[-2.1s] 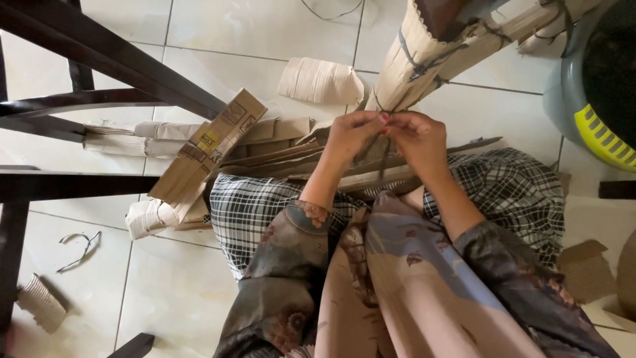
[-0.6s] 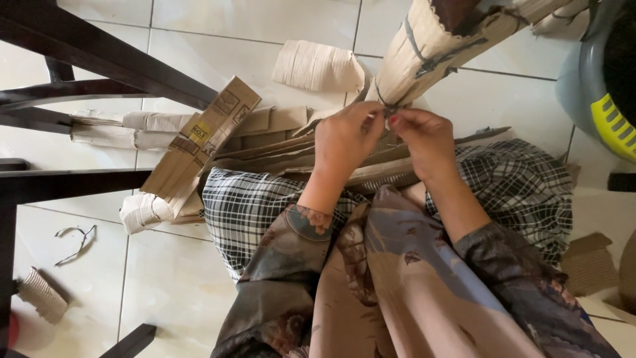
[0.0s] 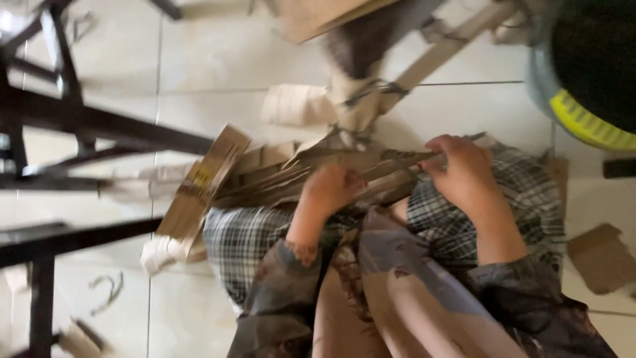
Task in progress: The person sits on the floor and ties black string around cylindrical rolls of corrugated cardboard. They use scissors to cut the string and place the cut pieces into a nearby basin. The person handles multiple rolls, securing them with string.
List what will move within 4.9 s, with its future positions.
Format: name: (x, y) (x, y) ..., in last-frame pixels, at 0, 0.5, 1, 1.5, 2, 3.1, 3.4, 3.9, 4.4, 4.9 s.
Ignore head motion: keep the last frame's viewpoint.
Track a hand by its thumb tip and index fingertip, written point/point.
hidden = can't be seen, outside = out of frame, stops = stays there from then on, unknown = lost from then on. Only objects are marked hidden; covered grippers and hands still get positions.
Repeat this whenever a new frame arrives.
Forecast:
bunch of black strings: hidden hidden hidden outside outside (355, 153) (369, 153) (375, 146) stops
black tying string: hidden hidden hidden hidden hidden hidden (365, 152) (365, 157) (383, 147) (404, 148)
ribbed corrugated cardboard piece: hidden hidden hidden hidden hidden (301, 148) (301, 148) (301, 148) (315, 131) (303, 108)
left hand: (363, 184)/(353, 181) (434, 162)/(445, 157) (538, 112)/(555, 115) (543, 121)/(556, 126) (550, 108)/(564, 95) (346, 173)/(341, 169) (330, 161)/(334, 158) (348, 154)/(352, 152) (320, 134)/(305, 138) (300, 124)/(300, 121)
right hand: (423, 162)/(429, 146) (485, 137)/(478, 127) (566, 99)/(574, 83) (540, 107)/(535, 109) (624, 79)/(615, 83) (378, 170)/(381, 158) (417, 143)/(424, 134) (364, 167)/(364, 158) (389, 146)/(388, 144) (398, 157)/(395, 155)

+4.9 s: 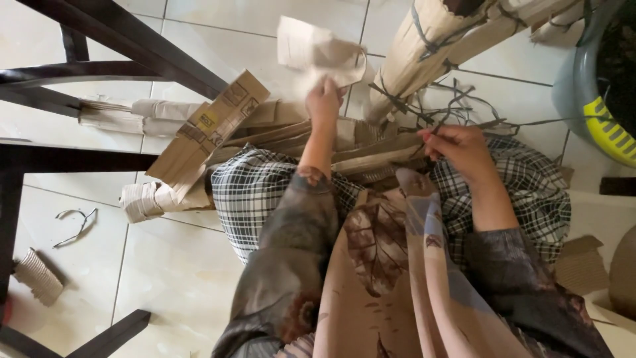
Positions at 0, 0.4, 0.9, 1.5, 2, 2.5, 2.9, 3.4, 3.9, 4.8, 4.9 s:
black tying string: (435, 129) (424, 124) (438, 117) (442, 107) (408, 98) (420, 101) (417, 105) (408, 106) (406, 111) (384, 128) (388, 128)
ribbed corrugated cardboard piece: (336, 68) (297, 111) (318, 76) stops
left hand: (328, 84)/(326, 81) (298, 125)/(291, 133) (368, 141)/(358, 144) (338, 114)/(333, 75) (354, 103)/(359, 66) (360, 108)/(350, 83) (356, 108)/(347, 75) (355, 109)/(341, 76) (367, 99)/(366, 94) (381, 147)/(380, 142) (388, 144)/(389, 131)
right hand: (427, 137)/(424, 135) (421, 130)/(416, 138) (444, 122)/(439, 117) (454, 113)/(446, 109) (415, 96)/(410, 94) (443, 95)/(436, 89) (435, 95)/(432, 91) (415, 97)/(430, 101) (409, 101)/(420, 102) (392, 135)/(392, 138) (397, 144)/(399, 146)

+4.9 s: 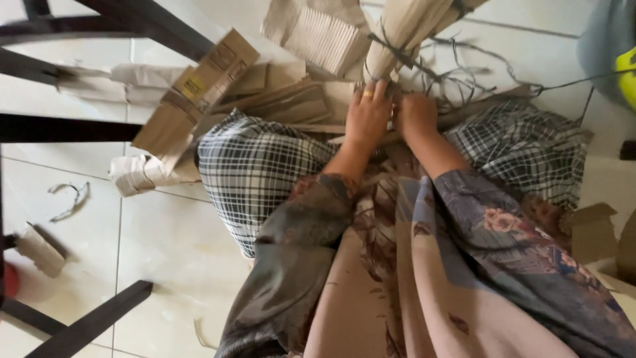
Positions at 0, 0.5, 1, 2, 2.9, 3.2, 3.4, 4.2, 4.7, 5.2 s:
black tying string: (390, 92) (388, 88) (379, 77) (372, 77) stops
left hand: (389, 108)/(390, 94) (384, 108)/(390, 92) (363, 94)/(385, 92) (374, 78)/(356, 65) (347, 79)/(354, 75) (339, 77)/(349, 74) (350, 76)/(361, 76) (363, 82)/(362, 84) (364, 81)/(359, 87) (368, 81)/(366, 84)
right hand: (398, 109)/(401, 111) (394, 110)/(389, 105) (383, 82)/(380, 76) (381, 88)/(375, 88) (375, 86)/(375, 88) (385, 85)/(386, 91) (383, 90)/(391, 102) (360, 95)/(371, 84) (369, 82)/(368, 86) (369, 80)/(371, 79)

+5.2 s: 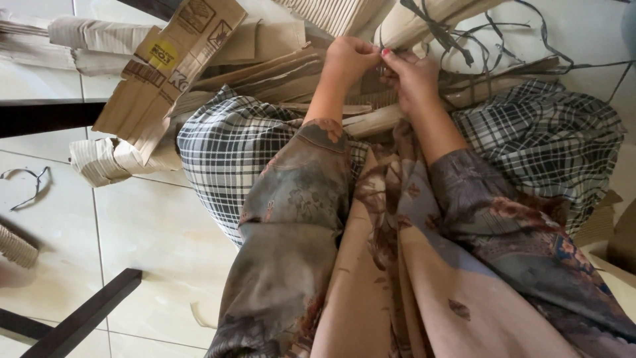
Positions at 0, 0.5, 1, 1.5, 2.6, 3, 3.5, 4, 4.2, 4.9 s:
cardboard-wrapped wooden chair: (417, 18) (417, 18) (417, 18) (417, 18) (417, 18) outside outside outside outside outside
bunch of black strings: (492, 48) (492, 48) (492, 48) (492, 48) (492, 48) (492, 48) (492, 48) (492, 48) (492, 48) (411, 50)
black tying string: (383, 52) (384, 51) (384, 51) (381, 53) hidden hidden hidden hidden (437, 52) (437, 52)
left hand: (382, 54)/(378, 58) (378, 54)/(378, 56) (382, 49)/(380, 52) (375, 49)/(380, 51) (404, 34)/outside (394, 33)/outside (416, 22)/outside (466, 36)/outside (423, 9)/outside (365, 67)/(361, 65)
right hand: (382, 53)/(384, 51) (387, 55)/(386, 53) (386, 58)/(385, 52) (386, 59)/(389, 58) (472, 36)/(477, 19) (403, 73)/(422, 67) (420, 55)/(457, 21) (442, 21)/(462, 5) (450, 10)/outside (479, 11)/outside

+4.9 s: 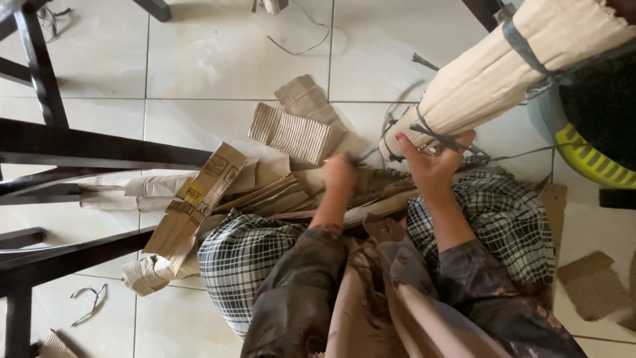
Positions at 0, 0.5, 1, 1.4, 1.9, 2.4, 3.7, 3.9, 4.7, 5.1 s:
cardboard-wrapped wooden chair: (502, 70) (510, 60) (510, 68) (531, 69) (561, 89) (593, 84) outside outside outside outside
bunch of black strings: (383, 149) (387, 163) (371, 149) (357, 174) (377, 168) (403, 164) stops
left hand: (351, 165)/(348, 164) (400, 185)/(404, 172) (399, 189)/(384, 161) (363, 190)/(333, 186) (363, 171)/(357, 174) (401, 138)/(404, 138) (404, 130)/(417, 117) (411, 101)/(423, 88) outside outside
right hand: (395, 131)/(464, 99) (410, 129)/(474, 105) (403, 123)/(439, 109) (427, 128)/(498, 108) (458, 125)/(521, 114) (467, 130)/(527, 115) (481, 104)/(530, 93) (490, 84)/(541, 73) (545, 53)/(593, 39) (633, 64)/(603, 70)

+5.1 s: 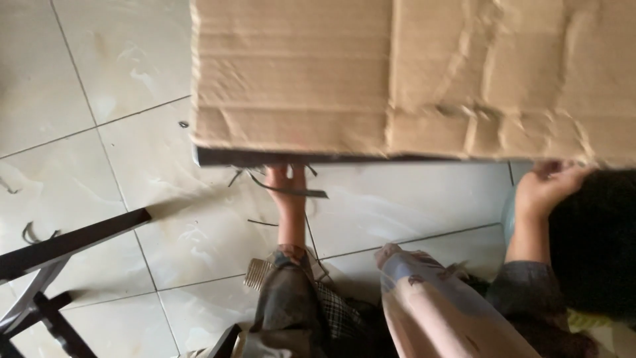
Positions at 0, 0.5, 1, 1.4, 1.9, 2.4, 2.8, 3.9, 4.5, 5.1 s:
cardboard-wrapped wooden chair: (417, 85) (428, 57) (478, 29) (313, 164) stops
gray basin with yellow handles: (586, 244) (586, 244) (586, 244) (586, 244) (586, 221) (489, 256) (375, 286) (243, 316) (249, 341) (249, 341)
stack of long cardboard strips: (384, 309) (384, 309) (384, 309) (384, 309) (384, 309) (384, 309) (384, 309) (384, 309) (396, 332) (393, 355)
left hand: (289, 157)/(278, 149) (298, 143)/(292, 145) (313, 149)/(297, 144) (326, 146)/(286, 139) (383, 243)/(381, 230) (396, 306)/(391, 285) (336, 312)/(323, 289) (282, 286)/(270, 282) (381, 312)/(375, 298) outside
right hand: (593, 171)/(567, 175) (550, 144)/(564, 128) (545, 125)/(578, 117) (517, 170)/(569, 154) (483, 266)/(512, 251) (431, 292)/(433, 278) (381, 306)/(371, 294) (383, 300)/(375, 291) (409, 347)/(404, 335) outside

